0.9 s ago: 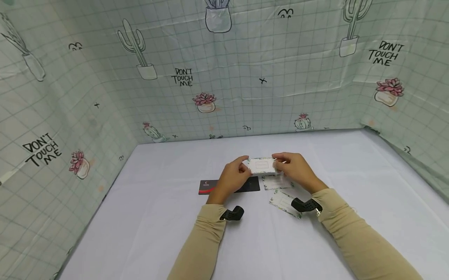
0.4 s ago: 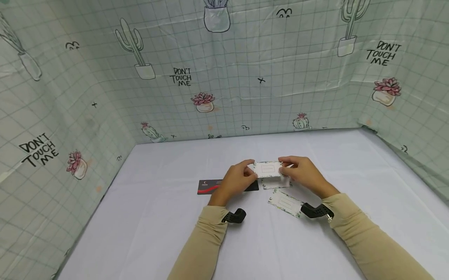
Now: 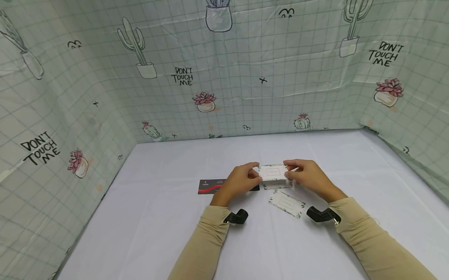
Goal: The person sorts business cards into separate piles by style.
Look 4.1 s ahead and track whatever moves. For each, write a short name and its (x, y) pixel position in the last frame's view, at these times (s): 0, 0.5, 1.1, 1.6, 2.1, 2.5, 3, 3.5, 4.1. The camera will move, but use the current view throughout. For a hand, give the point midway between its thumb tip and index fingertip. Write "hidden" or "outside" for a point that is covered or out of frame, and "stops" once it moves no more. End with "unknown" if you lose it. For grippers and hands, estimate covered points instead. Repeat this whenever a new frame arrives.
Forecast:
white floral business card: (273, 172) (277, 176) (278, 179) stops
left hand: (262, 171) (265, 175) (266, 181) (265, 181) (265, 180) (265, 180) (266, 180) (271, 189) (275, 196)
right hand: (285, 168) (288, 170) (289, 173) (288, 174) (288, 174) (288, 174) (288, 175) (293, 183) (298, 207)

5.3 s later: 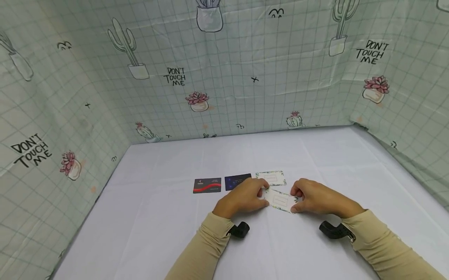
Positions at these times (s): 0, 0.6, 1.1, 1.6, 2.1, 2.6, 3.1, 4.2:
white floral business card: (281, 201) (279, 197) (279, 188) (278, 180) (273, 171) (270, 168) (271, 173) (271, 177)
left hand: (270, 193) (268, 193) (267, 185) (266, 180) (262, 170) (258, 168) (260, 173) (257, 184)
right hand: (292, 201) (291, 195) (292, 183) (291, 174) (287, 166) (282, 164) (285, 168) (284, 171)

